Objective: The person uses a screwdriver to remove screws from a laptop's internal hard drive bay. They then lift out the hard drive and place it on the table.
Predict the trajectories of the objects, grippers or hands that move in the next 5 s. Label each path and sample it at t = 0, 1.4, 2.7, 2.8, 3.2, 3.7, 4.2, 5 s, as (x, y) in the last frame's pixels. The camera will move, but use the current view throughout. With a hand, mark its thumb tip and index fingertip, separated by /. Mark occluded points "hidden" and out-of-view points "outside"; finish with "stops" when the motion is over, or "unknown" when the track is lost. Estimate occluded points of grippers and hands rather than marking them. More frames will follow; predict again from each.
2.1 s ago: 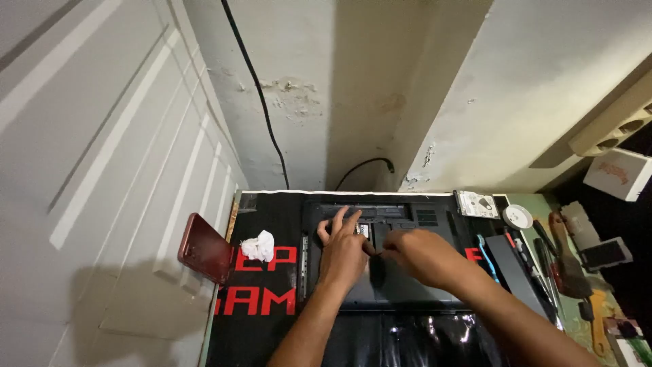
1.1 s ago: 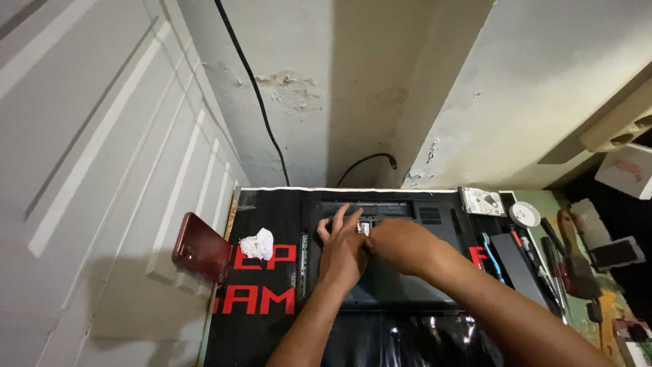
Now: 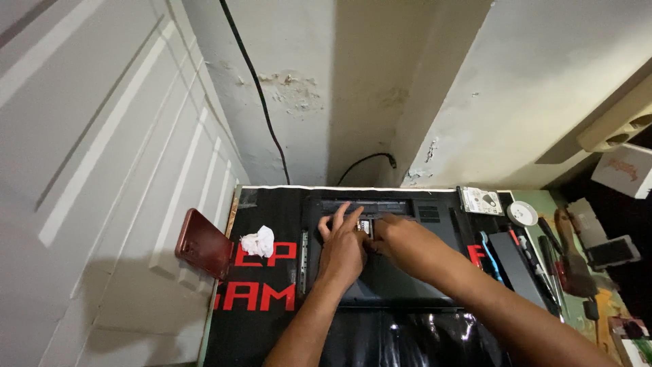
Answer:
left hand: (361, 234)/(360, 209) (335, 235)/(357, 227) (357, 245)/(369, 245) (360, 248)/(369, 247) (358, 249)/(364, 243) (363, 244)/(369, 241) (357, 242)/(363, 236) (356, 240)/(363, 238)
right hand: (374, 243)/(375, 238) (386, 247)/(383, 247) (380, 249)/(380, 237) (385, 247)/(384, 246) (375, 247)/(374, 248) (378, 246)/(381, 251) (382, 243)/(371, 243) (383, 246)/(374, 242)

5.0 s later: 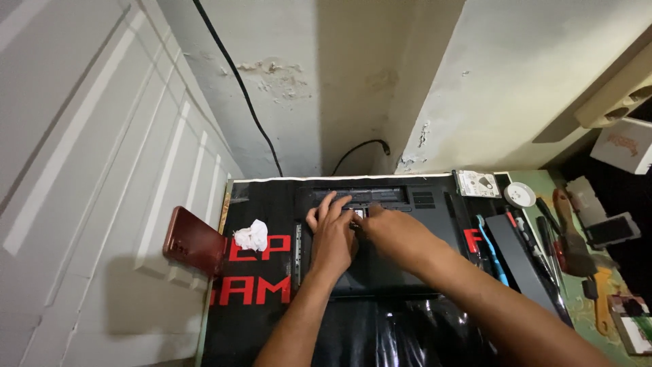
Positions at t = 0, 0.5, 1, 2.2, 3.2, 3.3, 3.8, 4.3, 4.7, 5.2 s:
small red screwdriver: hidden hidden hidden hidden hidden hidden (384, 227) (422, 206) stops
left hand: (351, 229)/(358, 227) (367, 246)/(370, 239) (370, 239)/(372, 244) (372, 236)/(371, 235) (374, 243)/(371, 232) (361, 246)/(368, 229) (353, 243)/(362, 243) (353, 244)/(370, 242) (358, 234)/(366, 241) (365, 227)/(364, 243)
right hand: (376, 234)/(368, 230) (368, 231)/(362, 224) (374, 227)/(374, 217) (373, 231)/(369, 222) (374, 233)/(367, 223) (383, 228)/(374, 217) (383, 228)/(381, 206) (431, 205)/(438, 183) stops

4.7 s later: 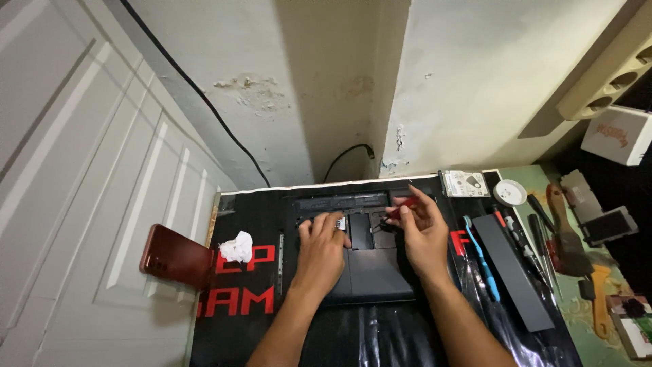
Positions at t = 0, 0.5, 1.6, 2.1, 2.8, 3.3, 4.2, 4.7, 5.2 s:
small red screwdriver: (400, 211) (404, 210) (376, 223) (373, 225) (351, 233) stops
left hand: (338, 242)/(346, 248) (345, 234)/(345, 250) (345, 236)/(344, 249) (344, 234)/(347, 249) (341, 235)/(342, 237) (338, 232)/(343, 231) (344, 236)/(343, 235) (336, 227)/(343, 212) (343, 234)/(342, 234)
right hand: (405, 208)/(411, 187) (407, 210)/(410, 187) (371, 227)/(379, 211) (369, 231)/(376, 212) (351, 242)/(346, 228) (350, 239)/(340, 223) (349, 239)/(345, 226) (347, 242)/(340, 230) (351, 239)/(339, 229)

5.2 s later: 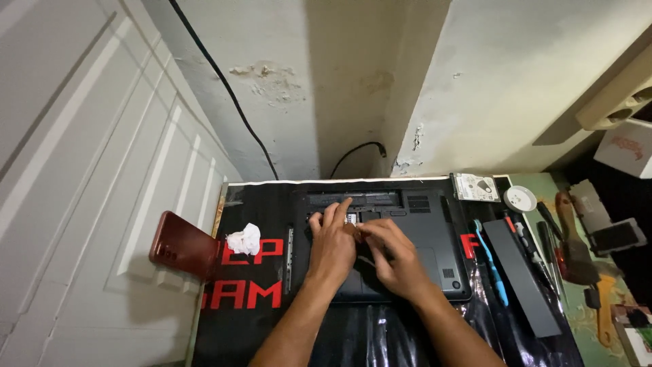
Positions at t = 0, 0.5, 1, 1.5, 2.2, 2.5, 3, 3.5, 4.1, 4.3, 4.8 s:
small red screwdriver: (363, 231) (363, 232) (363, 231) (362, 230) (365, 227) (365, 231) (391, 223) (467, 234) (455, 232) stops
left hand: (354, 231)/(353, 231) (351, 230)/(353, 229) (351, 231)/(352, 231) (350, 230)/(352, 228) (352, 232)/(351, 236) (352, 234)/(353, 235) (350, 232)/(357, 236) (347, 237)/(355, 245) (344, 237)/(355, 242) (346, 235)/(359, 234) (339, 228)/(348, 213)
right hand: (367, 237)/(357, 226) (367, 238)/(357, 226) (368, 238)/(359, 222) (363, 239)/(357, 222) (372, 236)/(366, 212) (368, 238)/(363, 217) (395, 225)/(404, 196) (461, 230)/(467, 218) (473, 206)/(473, 217) (435, 206)/(438, 228) (384, 230)/(383, 217)

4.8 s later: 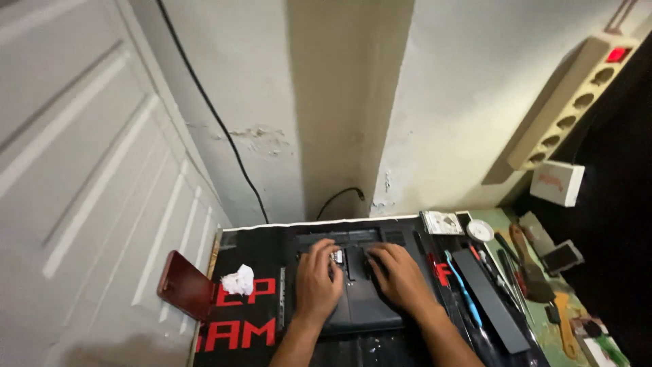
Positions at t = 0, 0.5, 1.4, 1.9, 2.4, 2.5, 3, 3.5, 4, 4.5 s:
long black and red screwdriver: (482, 263) (482, 263) (482, 263) (482, 263) (482, 263) (482, 263) (482, 263) (477, 260) (472, 257) (435, 228)
left hand: (331, 263)/(338, 248) (335, 264)/(344, 256) (364, 277)/(370, 269) unknown
right hand: (370, 262)/(369, 252) (372, 263)/(370, 253) (379, 263)/(375, 253) (393, 255)/(390, 245) (398, 252)/(395, 241) (404, 250)/(402, 242) (415, 245)/(422, 254) (471, 253)/(479, 260) (470, 254)/(480, 264) (424, 235)/(423, 227)

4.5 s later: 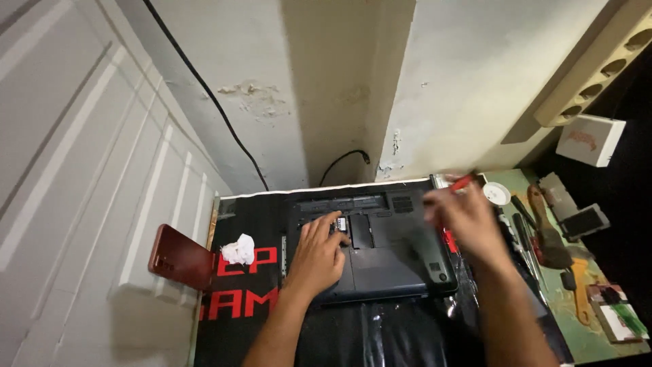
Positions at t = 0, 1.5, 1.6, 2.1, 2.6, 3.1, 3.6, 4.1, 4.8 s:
long black and red screwdriver: (452, 190) (382, 210) (382, 209) (372, 204) (366, 201) (366, 201) (368, 199) (493, 206) (506, 230)
silver and white pen-shaped tool: (510, 236) (510, 236) (510, 236) (510, 236) (510, 236) (510, 236) (510, 236) (516, 232) (522, 228)
right hand: (439, 197)/(438, 189) (365, 225)/(381, 202) (364, 225)/(381, 202) (352, 223)/(362, 218) (353, 222)/(356, 218) (357, 219)/(357, 217) (356, 219)/(357, 213) (491, 234)/(495, 225) (513, 242)/(515, 235)

